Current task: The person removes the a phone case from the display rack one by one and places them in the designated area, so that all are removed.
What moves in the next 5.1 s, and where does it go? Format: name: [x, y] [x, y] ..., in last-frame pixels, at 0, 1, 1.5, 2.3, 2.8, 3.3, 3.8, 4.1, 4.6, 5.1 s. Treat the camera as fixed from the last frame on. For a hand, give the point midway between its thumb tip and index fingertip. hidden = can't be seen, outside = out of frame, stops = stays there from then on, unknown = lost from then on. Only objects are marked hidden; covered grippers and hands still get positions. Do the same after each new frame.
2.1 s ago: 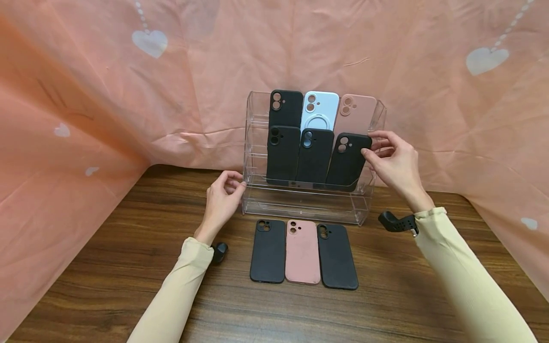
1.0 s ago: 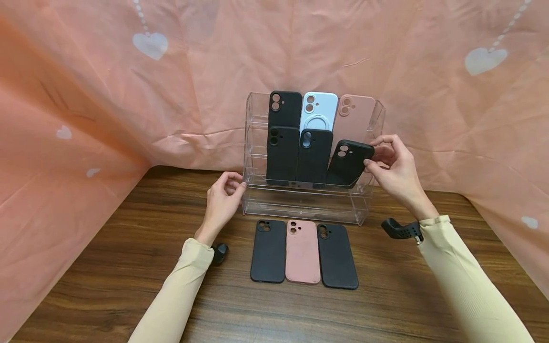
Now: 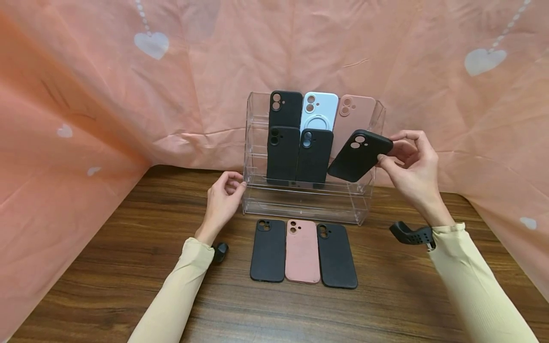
black phone case: [359, 156] [360, 184] [363, 202] [371, 228] [378, 245] [378, 251] [374, 255] [371, 259] stops
right hand: [389, 150] [391, 179] [393, 186] [394, 204] [400, 217] [396, 224] [385, 230] [383, 233] [380, 235] [381, 237]

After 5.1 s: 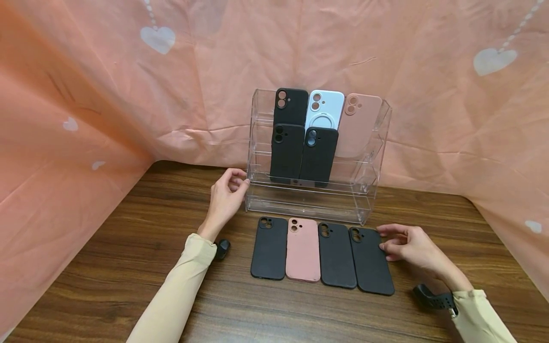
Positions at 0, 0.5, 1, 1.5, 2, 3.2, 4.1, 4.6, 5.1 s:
right hand: [384, 238] [387, 229] [393, 210] [390, 190] [384, 174] [360, 148] [346, 145] [339, 139] [340, 143]

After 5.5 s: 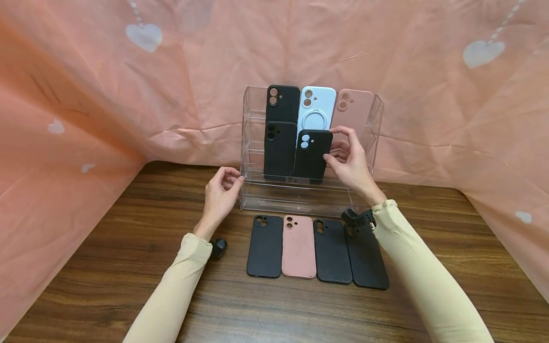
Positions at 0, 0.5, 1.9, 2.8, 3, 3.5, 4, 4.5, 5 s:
black phone case: [312, 156] [313, 156] [333, 156] [347, 185] [351, 193] [360, 206] [371, 215] [384, 224] [402, 237]
right hand: [333, 143] [334, 144] [359, 143] [372, 169] [376, 176] [383, 188] [394, 196] [407, 204] [423, 215]

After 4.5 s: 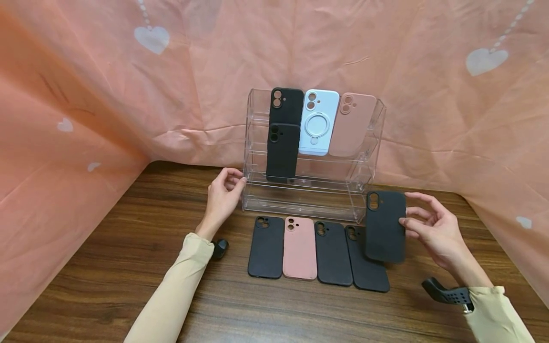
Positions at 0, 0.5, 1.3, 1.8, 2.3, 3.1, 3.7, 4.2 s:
black phone case: [385, 227] [403, 240] [406, 256] [402, 260] [402, 262] [398, 266] stops
right hand: [408, 207] [424, 218] [418, 235] [410, 241] [408, 244] [408, 237] [406, 205] [394, 188]

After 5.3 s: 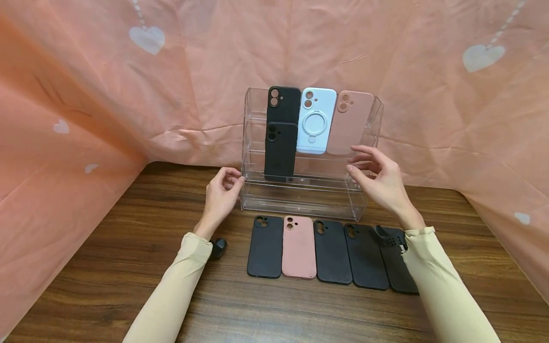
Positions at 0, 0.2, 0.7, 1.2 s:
right hand: [355, 159] [347, 154] [329, 146] [313, 138]

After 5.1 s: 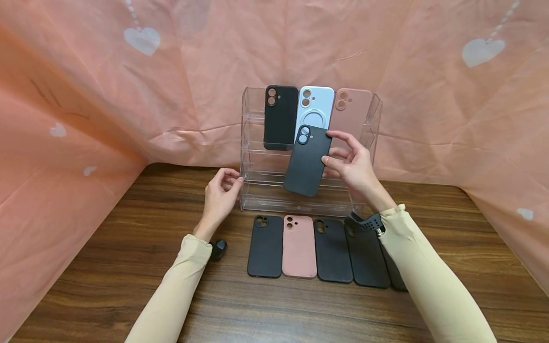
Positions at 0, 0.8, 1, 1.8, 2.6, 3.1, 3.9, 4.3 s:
dark translucent phone case: [308, 161] [331, 176] [340, 181] [366, 194] [390, 205] [409, 215] [434, 242] [441, 254]
right hand: [329, 146] [355, 160] [363, 165] [390, 179] [415, 190] [437, 198] [454, 223] [457, 233]

